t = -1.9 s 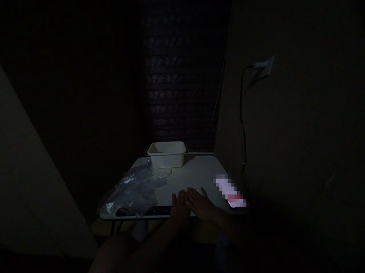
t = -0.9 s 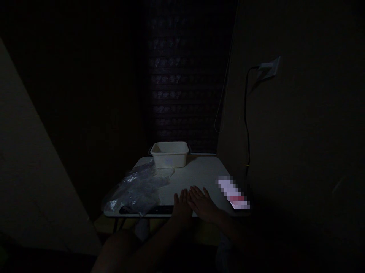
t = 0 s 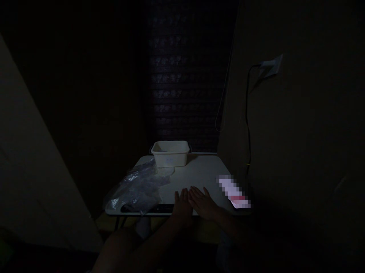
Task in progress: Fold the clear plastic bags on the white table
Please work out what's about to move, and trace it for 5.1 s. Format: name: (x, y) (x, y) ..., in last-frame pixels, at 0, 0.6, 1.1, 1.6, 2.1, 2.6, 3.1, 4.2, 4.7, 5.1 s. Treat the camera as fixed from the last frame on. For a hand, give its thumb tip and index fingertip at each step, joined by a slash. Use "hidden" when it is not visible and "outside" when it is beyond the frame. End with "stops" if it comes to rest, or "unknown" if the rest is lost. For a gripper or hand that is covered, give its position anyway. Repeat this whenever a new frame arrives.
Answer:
small folded clear plastic bag: hidden hidden hidden hidden (193, 197) (195, 203) (192, 192) (197, 208) (197, 209) (198, 201)

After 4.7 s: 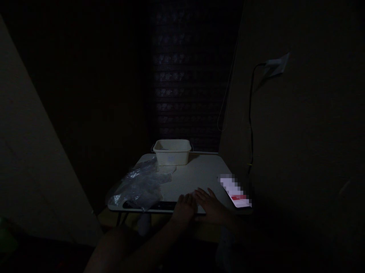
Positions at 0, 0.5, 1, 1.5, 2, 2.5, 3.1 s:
small folded clear plastic bag: (198, 207) (200, 199) (196, 195) (197, 164) (188, 144) (179, 160) (180, 160)
left hand: (196, 212)/(196, 200) (194, 198)/(195, 202) (186, 186)/(187, 187) (170, 159)/(170, 154) (167, 160)/(168, 158) (167, 171)/(168, 170) (167, 171)/(168, 171)
right hand: (198, 221)/(193, 195) (199, 207)/(196, 193) (194, 190)/(193, 192) (196, 162)/(195, 164) (190, 142)/(188, 141) (180, 154)/(177, 154) (180, 154)/(178, 155)

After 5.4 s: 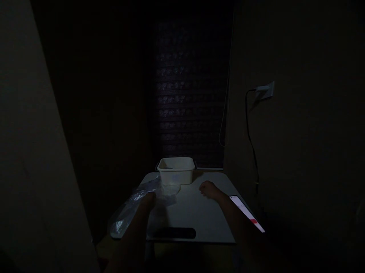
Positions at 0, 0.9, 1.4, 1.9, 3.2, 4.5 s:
clear plastic bag: (155, 193) (174, 191) (188, 187) (190, 187) (198, 196) (195, 202)
left hand: (155, 201)/(157, 202) (171, 181)/(171, 187) (183, 179)/(184, 180) (185, 179)/(187, 179) (184, 191)/(184, 187) (184, 177)/(184, 184)
right hand: (201, 189)/(199, 192) (191, 193)/(190, 192) (196, 186)/(194, 188) (188, 194)/(190, 184) (207, 176)/(204, 177) (204, 179)/(200, 179)

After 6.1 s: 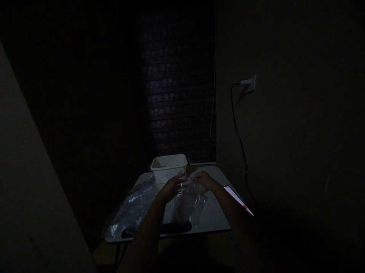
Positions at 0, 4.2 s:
clear plastic bag: (190, 201) (183, 207)
left hand: (183, 180)/(185, 175) (177, 183)/(180, 188)
right hand: (194, 180)/(194, 184) (182, 190)/(179, 187)

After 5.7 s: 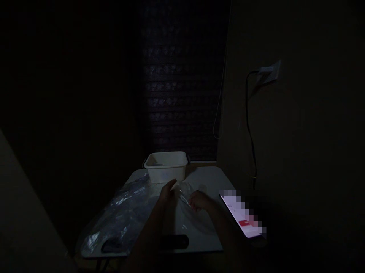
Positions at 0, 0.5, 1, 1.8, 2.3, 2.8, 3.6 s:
clear plastic bag: (187, 206) (186, 214) (196, 211) (194, 209) (195, 210) (195, 214) (191, 212)
left hand: (174, 181)/(175, 179) (171, 190)/(173, 194) (179, 215)/(176, 202) (224, 254)/(222, 235) (224, 252)/(225, 248) outside/(235, 258) (214, 251)/(220, 239)

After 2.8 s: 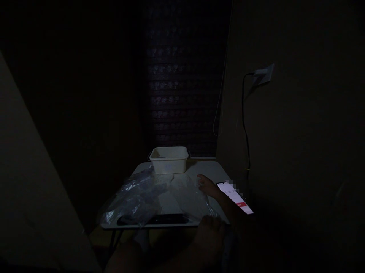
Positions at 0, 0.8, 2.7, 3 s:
left hand: (224, 243)/(226, 229) (209, 224)/(214, 216) (216, 238)/(218, 218) (218, 242)/(213, 219)

